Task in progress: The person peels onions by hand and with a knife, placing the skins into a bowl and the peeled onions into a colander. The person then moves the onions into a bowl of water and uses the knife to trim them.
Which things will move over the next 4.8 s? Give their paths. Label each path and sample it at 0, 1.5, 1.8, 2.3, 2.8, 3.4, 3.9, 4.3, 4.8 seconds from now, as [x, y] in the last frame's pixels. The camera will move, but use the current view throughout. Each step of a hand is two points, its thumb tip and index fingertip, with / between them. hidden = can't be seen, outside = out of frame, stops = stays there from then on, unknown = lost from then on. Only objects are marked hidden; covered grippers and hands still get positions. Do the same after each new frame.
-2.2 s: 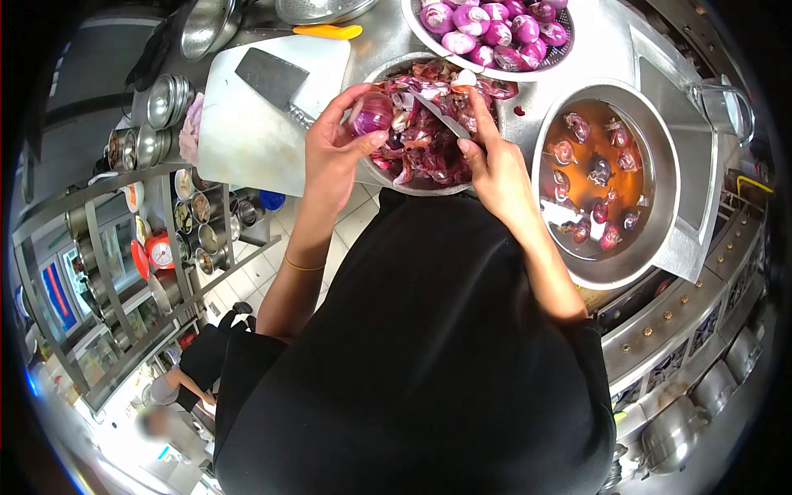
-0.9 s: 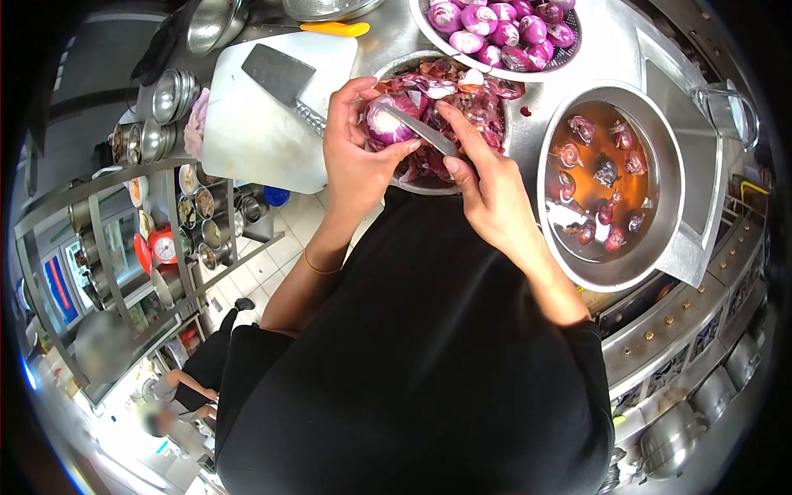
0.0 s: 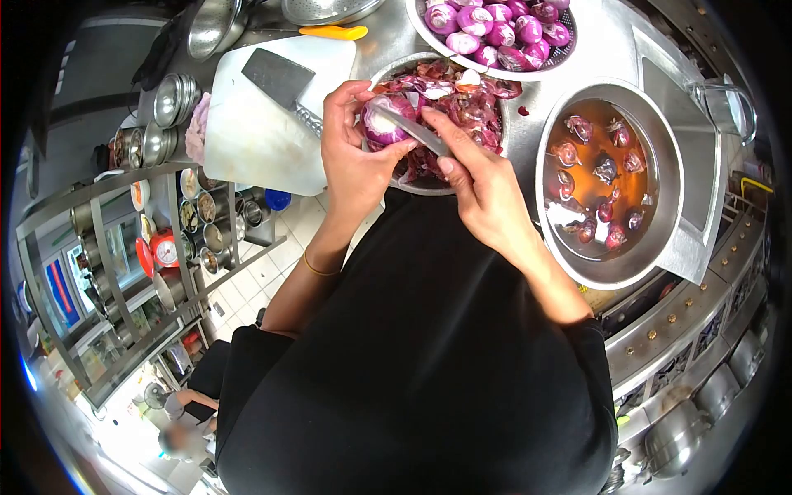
paring knife: [421, 132] [481, 118] [486, 122] [423, 140] [427, 131] [461, 106] [477, 128] [462, 157] [555, 206]
red onion: [387, 120] [378, 111] [377, 111] [384, 114] [384, 119] [391, 123] [354, 123] [421, 6] hidden
left hand: [413, 137]/[368, 78] [374, 121]/[375, 82] [375, 122]/[375, 82] [406, 139]/[375, 85] [408, 140]/[381, 85] [410, 150]/[385, 90] [330, 125]/[353, 88] [435, 16]/outside [579, 42]/[601, 37]
right hand: [448, 154]/[433, 107] [486, 127]/[478, 98] [494, 131]/[496, 95] [452, 159]/[439, 103] [454, 156]/[442, 104] [470, 128]/[457, 90] [486, 138]/[478, 108] [468, 170]/[495, 121] [577, 236]/[581, 194]

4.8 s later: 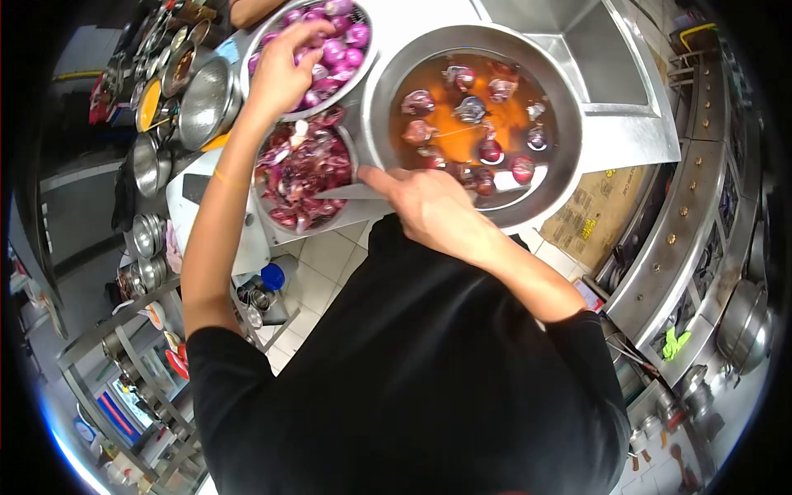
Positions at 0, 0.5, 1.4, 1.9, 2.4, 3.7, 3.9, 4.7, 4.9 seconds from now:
paring knife: [356, 192] [631, 157] [625, 147] [634, 161] [611, 156] [612, 157] [612, 155] [614, 152] [614, 142]
red onion: [469, 110] [480, 107] [505, 137] [507, 128] [498, 117] [505, 117] [505, 117] [505, 131] [515, 112]
left hand: [317, 49]/[331, 27] [481, 115]/[476, 87] [467, 125]/[469, 107] [516, 140]/[502, 112] [489, 93]/[502, 95] [458, 123]/[456, 98] [454, 110]/[475, 80] [487, 140]/[498, 110] [512, 122]/[505, 92]
right hand: [411, 201]/[373, 167] [636, 175]/[638, 156] [631, 165]/[630, 145] [639, 177]/[640, 156] [621, 177]/[620, 155] [624, 178]/[623, 156] [625, 176]/[623, 154] [625, 174]/[624, 152] [621, 161]/[618, 142]

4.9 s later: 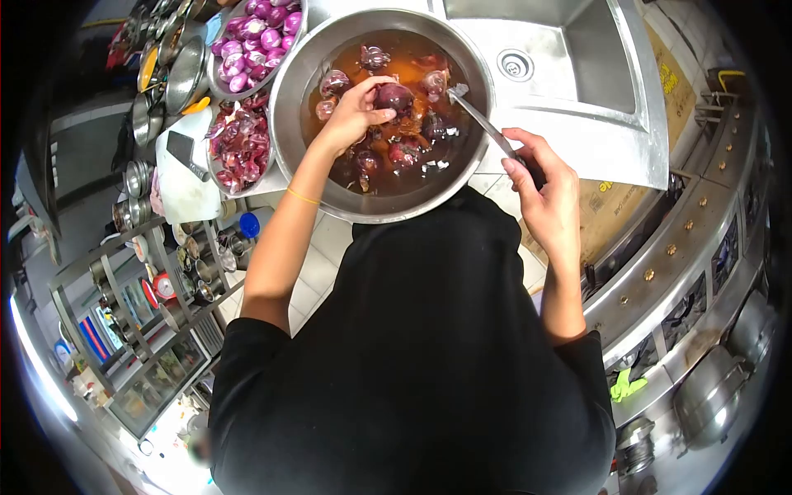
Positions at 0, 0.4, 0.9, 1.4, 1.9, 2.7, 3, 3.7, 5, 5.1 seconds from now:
paring knife: [497, 136] [377, 115] [221, 146] [198, 144] [195, 129] [183, 148] [188, 161] [195, 159] [194, 143] [193, 142]
red onion: [394, 99] [325, 101] [200, 156] [182, 154] [175, 140] [183, 151] [186, 163] [177, 165] [169, 163] [170, 163]
left hand: [396, 109]/[401, 78] [326, 98]/[337, 74] [205, 147]/[209, 136] [190, 151]/[191, 139] [174, 135]/[189, 121] [185, 155]/[191, 135] [187, 165]/[199, 137] [181, 165]/[185, 147] [181, 163]/[174, 147] [188, 162]/[170, 152]
right hand: [506, 161]/[505, 136] [399, 134]/[391, 98] [232, 162]/[226, 136] [198, 153]/[202, 135] [194, 133]/[197, 122] [186, 156]/[183, 143] [189, 166]/[189, 156] [197, 167]/[197, 147] [194, 150]/[196, 137] [194, 150]/[197, 138]

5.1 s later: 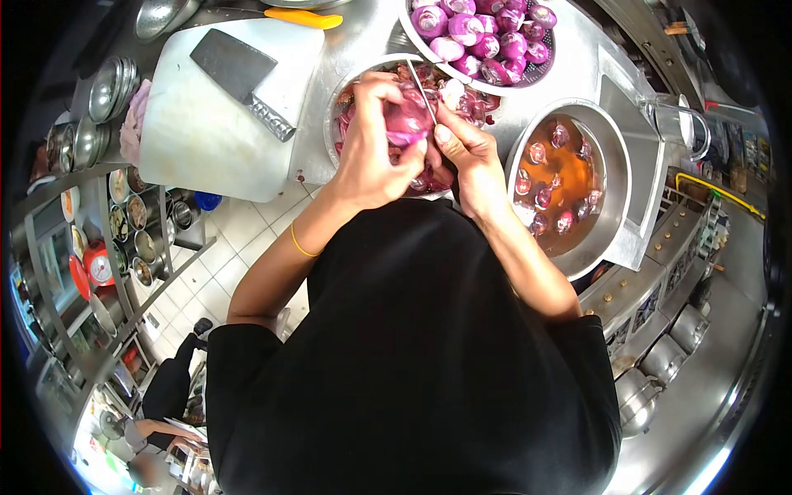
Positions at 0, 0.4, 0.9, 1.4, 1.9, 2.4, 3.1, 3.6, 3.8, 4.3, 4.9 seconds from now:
paring knife: [426, 101] [439, 107] [464, 113] [446, 119] [456, 122] [427, 143] [431, 153] [404, 137] [406, 122] [416, 145] [448, 122]
red onion: [407, 118] [410, 119] [395, 124] [376, 133] [392, 130] [394, 120] [391, 124] [387, 122] [391, 130] [395, 127] [407, 135]
left hand: [420, 135]/[399, 91] [403, 102]/[408, 88] [415, 133]/[399, 94] [389, 138]/[383, 103] [374, 117]/[397, 101] [396, 139]/[394, 90] [396, 141]/[398, 93] [397, 138]/[394, 92] [408, 146]/[407, 97] [405, 146]/[405, 98] [415, 156]/[411, 100]
right hand: [438, 123]/[424, 98] [452, 121]/[435, 115] [474, 129]/[458, 129] [459, 140]/[457, 130] [464, 144]/[466, 116] [444, 157]/[443, 117] [451, 165]/[444, 129] [432, 155]/[415, 120] [437, 144]/[418, 111] [442, 162]/[428, 124] [460, 143]/[445, 111]

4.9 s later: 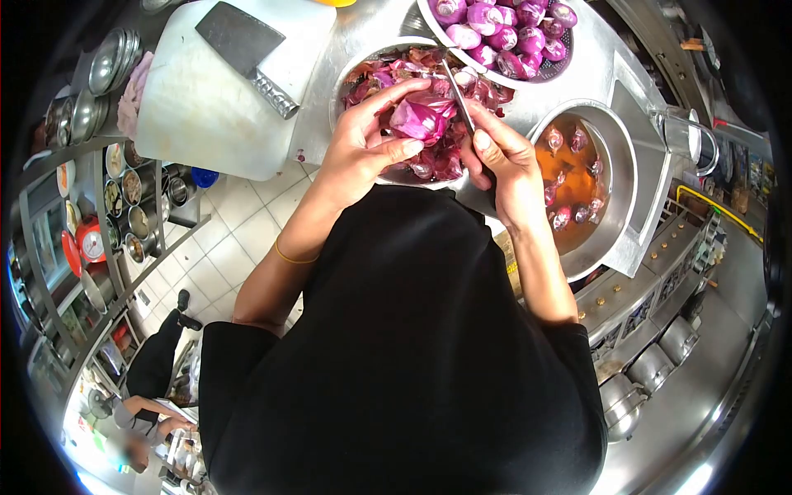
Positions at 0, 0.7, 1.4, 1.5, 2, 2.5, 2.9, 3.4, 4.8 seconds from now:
paring knife: [463, 109] [477, 100] [501, 106] [487, 119] [531, 105] [432, 143] [450, 117] [424, 151] [431, 127]
red onion: [420, 119] [430, 126] [415, 121] [415, 127] [396, 127] [392, 124] [393, 118] [394, 108] [333, 113]
left hand: [426, 141]/[426, 83] [434, 148]/[426, 83] [408, 144]/[406, 74] [405, 133]/[408, 73] [402, 150]/[383, 59] [405, 142]/[380, 65] [394, 136]/[387, 67] [383, 112]/[386, 74] [308, 112]/[327, 88]
right hand: [474, 132]/[460, 98] [490, 118]/[475, 85] [514, 134]/[498, 92] [507, 145]/[487, 102] [545, 118]/[530, 81] [453, 153]/[448, 97] [471, 140]/[450, 111] [444, 170]/[449, 100] [450, 146]/[460, 86]

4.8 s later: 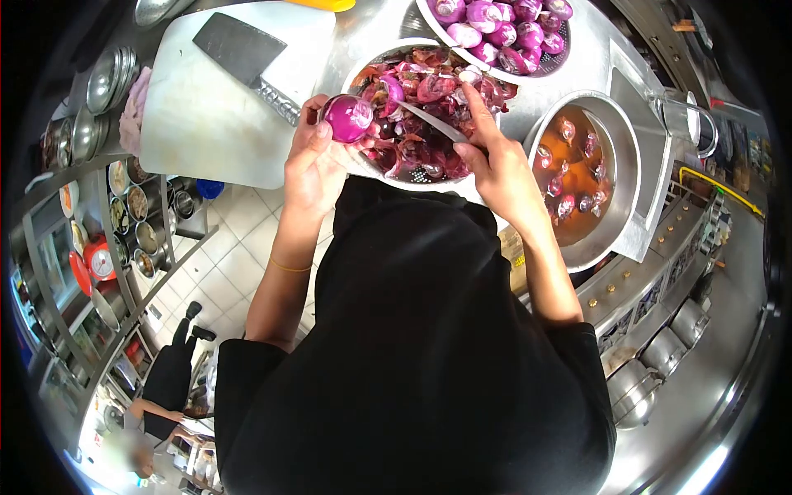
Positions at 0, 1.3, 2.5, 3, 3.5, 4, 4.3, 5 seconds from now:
paring knife: [443, 127] [630, 197] [646, 207] [636, 226] [636, 231] [631, 226] [623, 212] [510, 143]
red onion: hidden [560, 138] [606, 159] [631, 213] [634, 221] [626, 230] [623, 227] [482, 143]
left hand: [322, 119]/[338, 94] [556, 171]/[560, 153] [614, 147]/[613, 146] [639, 198]/[640, 198] [641, 208]/[642, 204] [633, 224]/[630, 212] [631, 224]/[626, 210] [464, 132]/[486, 110]
right hand: [462, 145]/[468, 86] [629, 221]/[634, 206] [640, 226]/[651, 210] [634, 240]/[638, 226] [634, 246]/[635, 235] [630, 244]/[632, 223] [623, 229]/[621, 207] [527, 150]/[502, 133]

